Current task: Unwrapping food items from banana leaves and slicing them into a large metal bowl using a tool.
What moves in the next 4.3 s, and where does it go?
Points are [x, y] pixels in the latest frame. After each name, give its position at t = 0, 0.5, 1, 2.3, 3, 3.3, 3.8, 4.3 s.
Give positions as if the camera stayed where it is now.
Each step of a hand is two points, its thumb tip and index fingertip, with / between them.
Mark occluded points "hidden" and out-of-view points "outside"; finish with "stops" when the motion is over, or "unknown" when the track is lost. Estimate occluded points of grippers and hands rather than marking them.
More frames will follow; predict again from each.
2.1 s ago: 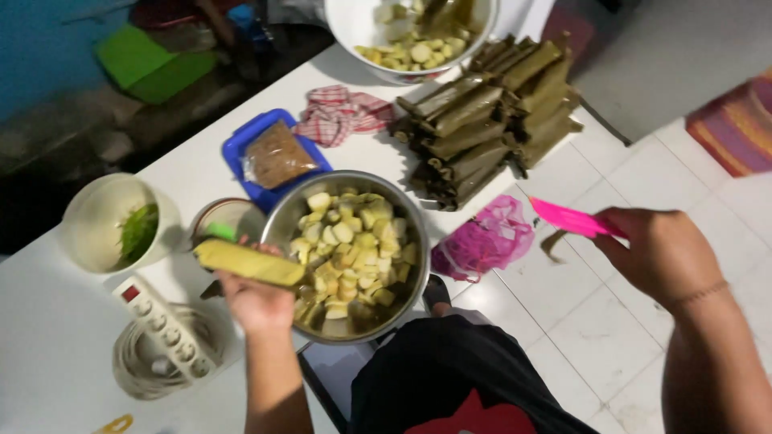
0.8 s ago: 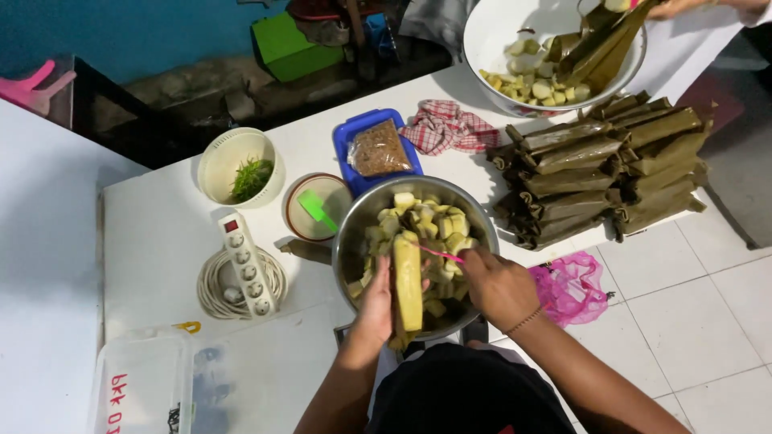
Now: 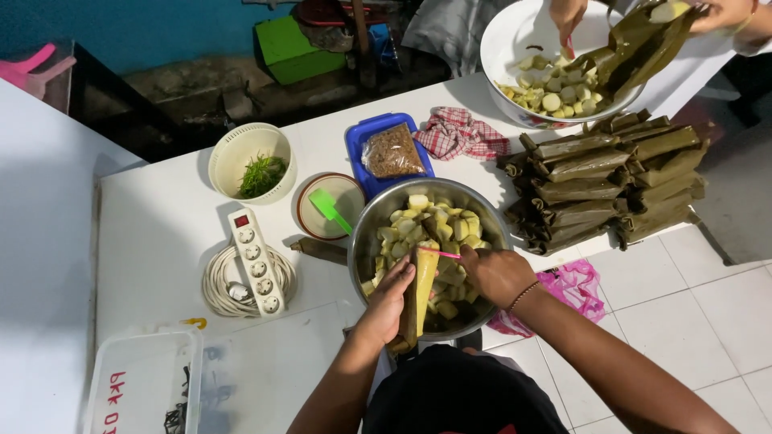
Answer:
right hand: [475, 274]/[469, 255] [459, 267]/[464, 268] [466, 265]/[470, 251] [467, 284]/[461, 265] [454, 267]/[461, 285] [455, 272]/[463, 262] [458, 281]/[461, 266] [451, 276]/[452, 275]

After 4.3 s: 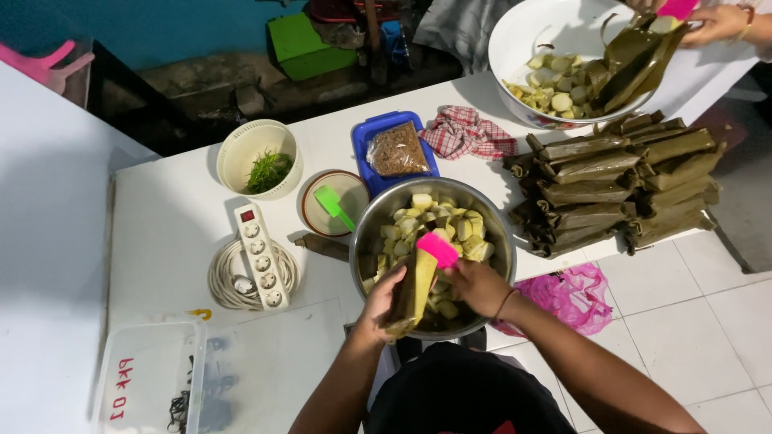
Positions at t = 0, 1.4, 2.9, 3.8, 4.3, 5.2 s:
pink plastic spatula: [442, 252] [445, 251] [447, 252] [464, 251] [448, 263] [457, 245]
rice cake roll in opened banana leaf: [417, 287] [417, 285] [410, 289] [410, 274] [419, 276] [428, 274]
left hand: [412, 266]/[422, 256] [406, 256]/[427, 259] [378, 248]/[418, 248] [391, 284]/[399, 244] [411, 298]/[415, 245] [404, 274]/[426, 242]
right hand: [451, 277]/[453, 275] [448, 270]/[449, 283] [454, 272]/[451, 289] [467, 270]/[475, 263] [462, 278]/[468, 263] [456, 263]/[460, 283]

